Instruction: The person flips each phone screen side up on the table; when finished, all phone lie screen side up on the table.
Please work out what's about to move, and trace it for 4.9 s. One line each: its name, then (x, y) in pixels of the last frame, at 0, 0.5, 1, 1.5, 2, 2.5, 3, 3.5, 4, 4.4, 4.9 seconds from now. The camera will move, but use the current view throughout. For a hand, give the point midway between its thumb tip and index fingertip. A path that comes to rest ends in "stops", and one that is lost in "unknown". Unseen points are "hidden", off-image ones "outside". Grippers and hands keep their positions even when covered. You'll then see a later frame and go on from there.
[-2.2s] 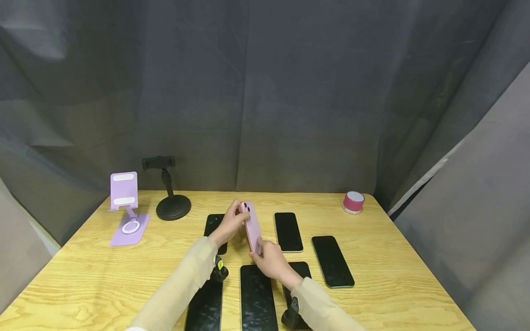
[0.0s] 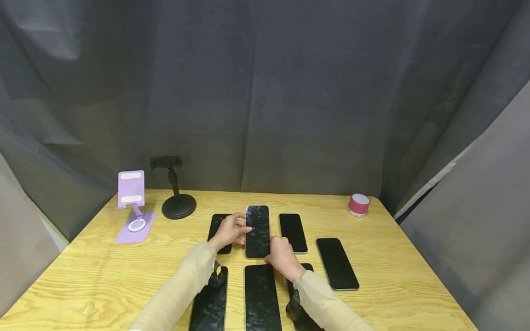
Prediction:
left hand: (257, 221) (256, 220) (258, 225) (258, 234) (258, 233) (256, 233) (257, 233) (245, 225) (231, 218) (226, 214) (227, 212)
right hand: (275, 249) (277, 254) (277, 255) (276, 254) (277, 254) (276, 253) (275, 253) (273, 251) (240, 250) stops

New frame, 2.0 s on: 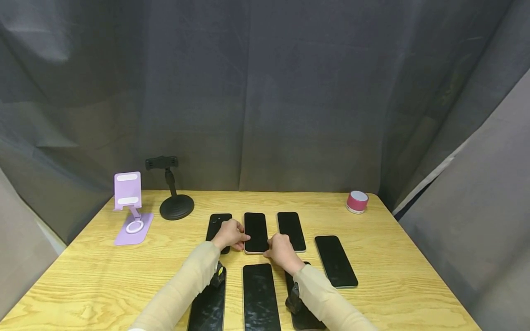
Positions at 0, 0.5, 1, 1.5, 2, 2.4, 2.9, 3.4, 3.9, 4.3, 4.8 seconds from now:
left hand: (255, 233) (254, 232) (255, 233) (243, 224) (229, 217) (224, 214) (225, 212) (223, 213) (220, 213) stops
right hand: (275, 253) (274, 252) (273, 252) (270, 250) (238, 250) (236, 248) (237, 247) (235, 248) (232, 251) (230, 243) (227, 241)

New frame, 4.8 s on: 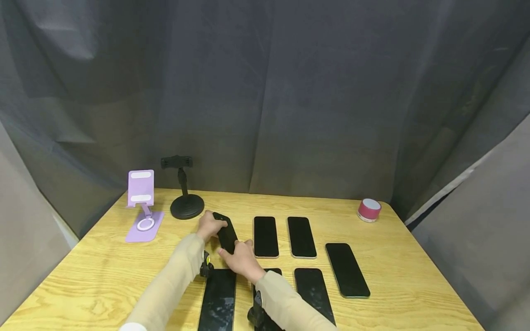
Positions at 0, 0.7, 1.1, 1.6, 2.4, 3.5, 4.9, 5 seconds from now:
left hand: (229, 219) (232, 216) (231, 212) (231, 205) (230, 214) (230, 215) (232, 229) (233, 230)
right hand: (237, 244) (238, 240) (236, 239) (242, 236) (245, 237) (251, 226) (248, 248) (248, 248)

